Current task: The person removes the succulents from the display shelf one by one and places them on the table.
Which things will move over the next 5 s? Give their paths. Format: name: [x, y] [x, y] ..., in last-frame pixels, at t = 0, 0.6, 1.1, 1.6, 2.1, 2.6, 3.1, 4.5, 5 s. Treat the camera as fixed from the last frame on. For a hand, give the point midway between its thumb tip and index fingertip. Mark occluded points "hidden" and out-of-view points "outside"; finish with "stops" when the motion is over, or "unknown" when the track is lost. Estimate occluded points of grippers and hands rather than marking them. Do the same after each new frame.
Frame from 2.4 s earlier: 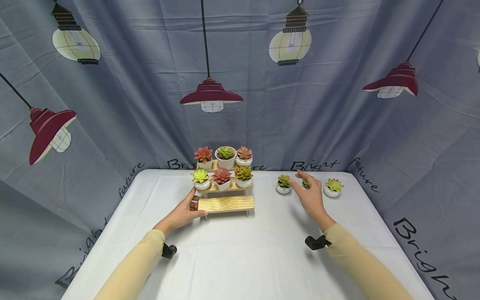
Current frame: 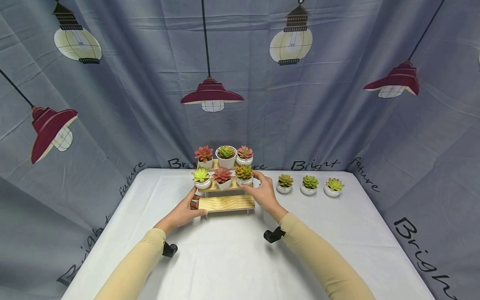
green and orange succulent in white pot: [245, 175] [245, 175] [244, 175] [252, 176] [269, 181] [279, 190] [284, 197] [287, 202] [287, 203]
right hand: [250, 178] [250, 178] [251, 178] [258, 179] [276, 183] [288, 191] [291, 198] [294, 205] unknown

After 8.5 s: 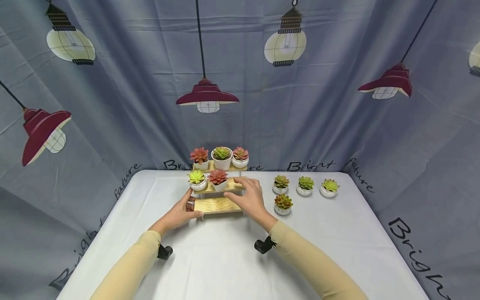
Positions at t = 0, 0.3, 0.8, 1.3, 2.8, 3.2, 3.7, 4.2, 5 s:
red succulent in white pot: [218, 180] [218, 180] [218, 180] [218, 178] [218, 179] [220, 180] [236, 179] [264, 178] [307, 189]
right hand: [233, 186] [231, 185] [229, 183] [224, 184] [223, 184] [226, 186] [243, 183] [270, 183] [315, 196]

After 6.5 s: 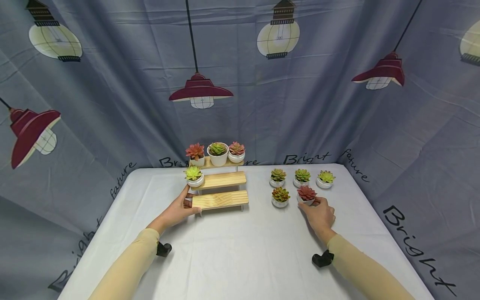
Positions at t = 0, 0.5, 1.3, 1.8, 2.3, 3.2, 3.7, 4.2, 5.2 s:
right hand: [314, 203] [314, 204] [322, 203] [320, 188] [287, 185] [225, 180] [209, 181] [204, 180] [201, 178]

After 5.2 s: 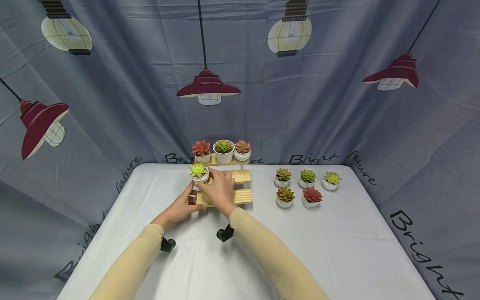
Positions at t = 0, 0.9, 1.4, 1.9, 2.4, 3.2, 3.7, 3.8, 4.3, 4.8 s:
lime green succulent in white pot: [199, 173] [199, 173] [200, 174] [207, 177] [227, 176] [275, 172] [306, 174] [314, 175] [341, 183] [342, 195]
right hand: [206, 175] [205, 175] [205, 175] [213, 179] [233, 179] [282, 175] [314, 176] [322, 177] [350, 187] [350, 199]

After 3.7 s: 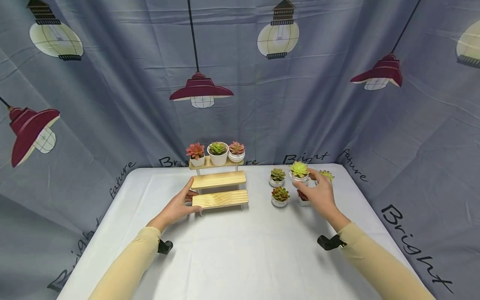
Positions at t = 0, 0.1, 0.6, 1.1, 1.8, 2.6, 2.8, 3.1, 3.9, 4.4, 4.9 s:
lime green succulent in white pot: [299, 172] [307, 173] [333, 180] [334, 192] [334, 195] stops
right hand: [307, 174] [315, 175] [342, 184] [342, 196] [343, 200] [343, 202] [343, 203] [343, 203] [347, 201] [352, 197] [347, 183]

